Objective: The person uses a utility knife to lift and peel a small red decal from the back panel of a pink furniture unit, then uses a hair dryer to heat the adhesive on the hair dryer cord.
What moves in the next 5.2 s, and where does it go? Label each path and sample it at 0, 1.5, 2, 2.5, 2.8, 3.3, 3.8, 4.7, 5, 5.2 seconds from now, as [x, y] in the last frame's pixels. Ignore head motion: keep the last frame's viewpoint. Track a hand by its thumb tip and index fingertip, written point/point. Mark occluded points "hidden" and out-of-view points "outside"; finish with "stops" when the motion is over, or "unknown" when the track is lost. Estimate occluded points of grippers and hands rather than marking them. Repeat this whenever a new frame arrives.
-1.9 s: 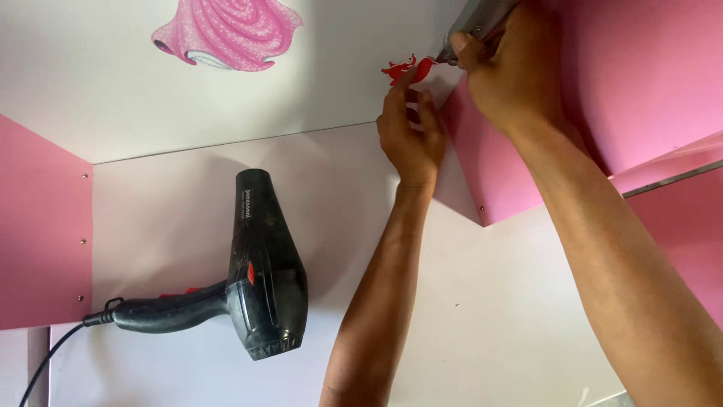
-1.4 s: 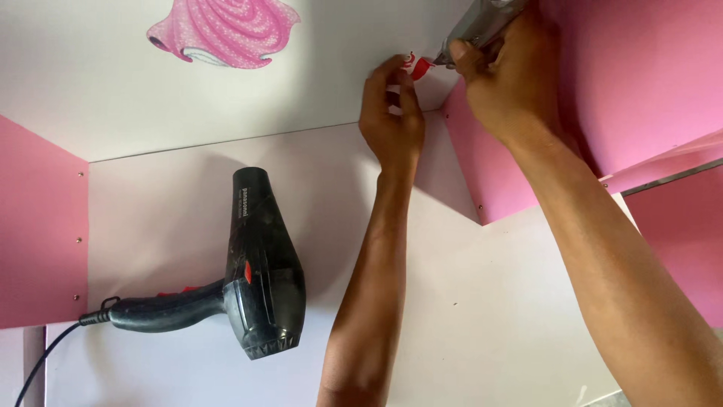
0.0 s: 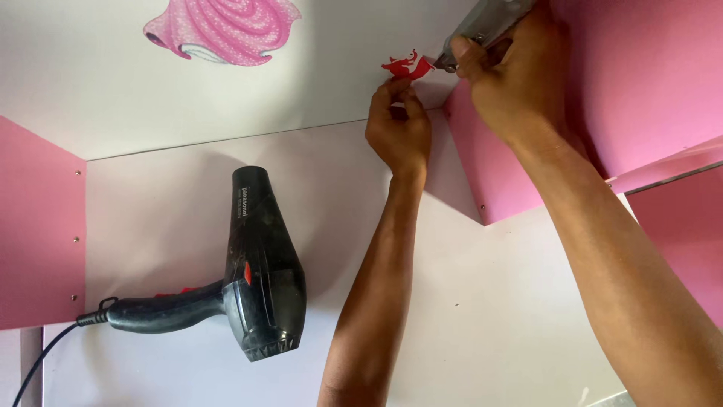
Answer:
silver utility knife: [483, 23] [480, 15] [477, 15] [478, 17] [479, 18] [478, 21] [480, 22] [498, 47] [482, 30] [478, 14]
left hand: [407, 95]/[405, 79] [438, 103]/[424, 61] [446, 109]/[430, 61] [462, 111]/[434, 61] [459, 113]/[434, 62] [456, 123]/[434, 66] [453, 122]/[433, 67] [464, 115]/[427, 69] [444, 110]/[417, 71] [437, 109]/[421, 73]
right hand: [455, 43]/[466, 47] [460, 20]/[476, 21] [465, 14]/[482, 11] [463, 23]/[477, 20] [461, 25]/[470, 23] [458, 30]/[468, 38] [461, 38]/[461, 56] [457, 60]/[464, 72] [460, 47]/[470, 53] [458, 30]/[469, 38]

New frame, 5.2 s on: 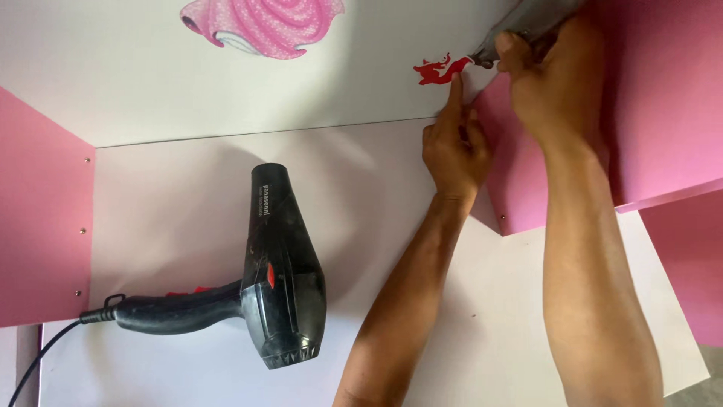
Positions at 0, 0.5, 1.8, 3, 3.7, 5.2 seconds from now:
silver utility knife: [524, 23] [544, 29] [525, 21] [525, 33] stops
left hand: [467, 116]/[455, 79] [462, 117]/[454, 76] [489, 126]/[470, 63] [510, 122]/[469, 73] [518, 123]/[466, 77] [514, 118]/[462, 80]
right hand: [502, 38]/[511, 47] [519, 38]/[530, 33] [506, 31]/[509, 46] [503, 47]/[516, 74] [503, 48]/[507, 66] [511, 37]/[523, 38]

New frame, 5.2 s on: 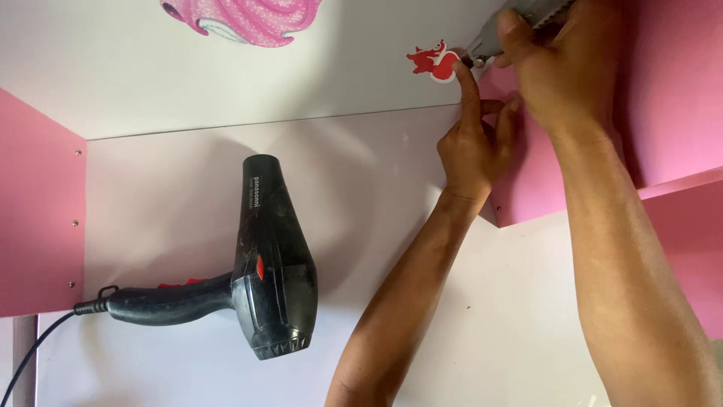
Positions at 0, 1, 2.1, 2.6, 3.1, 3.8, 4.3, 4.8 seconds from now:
small red squirrel decal: [436, 63] [434, 63] [434, 65] [434, 63] [446, 65] [454, 62] [449, 61] [447, 57]
left hand: [510, 106]/[457, 66] [505, 101]/[454, 65] [492, 98]/[453, 65] [487, 98]/[453, 65] [406, 45]/[397, 23] [390, 72]/[442, 46] [395, 65]/[439, 49] [395, 57]/[439, 57]
right hand: [506, 19]/[518, 21] [511, 9]/[516, 14] [512, 7]/[522, 9] [511, 2]/outside [508, 2]/[522, 5] [497, 5]/[529, 1] [499, 3]/[516, 22] [503, 2]/[527, 26]

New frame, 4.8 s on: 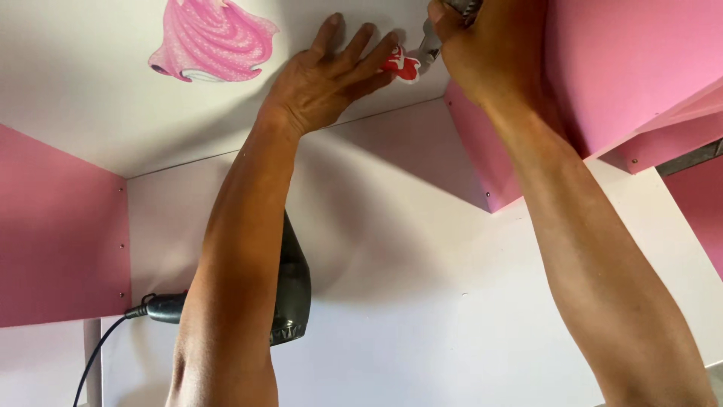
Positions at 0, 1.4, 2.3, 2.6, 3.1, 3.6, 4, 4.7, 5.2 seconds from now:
silver utility knife: [450, 15] [451, 12] [421, 222] [424, 213] [423, 209] [424, 208] [424, 206] [426, 206] [425, 214]
left hand: [358, 71]/[397, 63] [368, 85]/[369, 83] [386, 74]/[386, 98] [383, 73]/[386, 92] [398, 70]/[390, 90] [392, 68]/[394, 99] [405, 73]/[396, 101] [382, 77]/[390, 95] [378, 96]/[385, 101]
right hand: [438, 4]/[460, 23] [430, 21]/[457, 8] [408, 233]/[414, 221] [414, 214]/[427, 215] [414, 212]/[440, 220] [416, 211]/[442, 219] [417, 205]/[429, 212] [420, 202]/[435, 213] [416, 209]/[435, 222]

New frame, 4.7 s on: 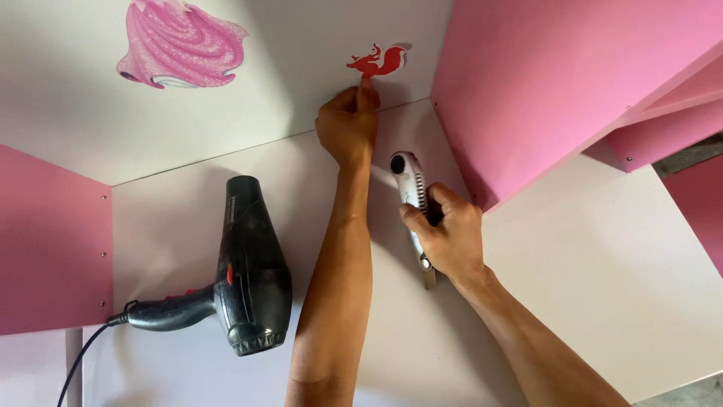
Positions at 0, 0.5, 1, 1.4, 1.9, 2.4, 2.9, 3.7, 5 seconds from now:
left hand: [365, 80]/[374, 98] [363, 98]/[371, 104] [358, 163]/[349, 137] [350, 159]/[351, 144] [350, 160]/[355, 147] [349, 162]/[355, 152] [350, 167]/[358, 151] [348, 162]/[355, 150] [348, 155]/[352, 150]
right hand: [407, 207]/[423, 217] [403, 214]/[423, 226] [407, 134]/[431, 130] [400, 77]/[417, 63] [400, 72]/[408, 70] [406, 76]/[407, 80] [405, 78]/[408, 84] stops

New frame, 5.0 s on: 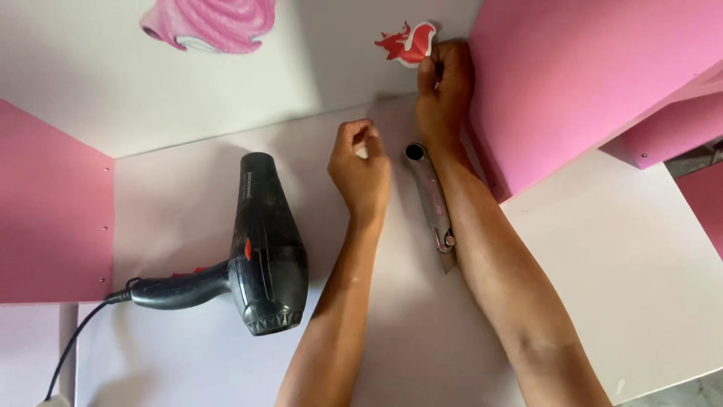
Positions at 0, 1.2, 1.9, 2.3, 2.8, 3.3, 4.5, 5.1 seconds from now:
left hand: [370, 133]/[374, 128] [394, 62]/[386, 74] [402, 51]/[392, 91] [399, 58]/[392, 75] [393, 51]/[388, 97] [401, 49]/[390, 91] [394, 60]/[393, 82] [401, 56]/[391, 80]

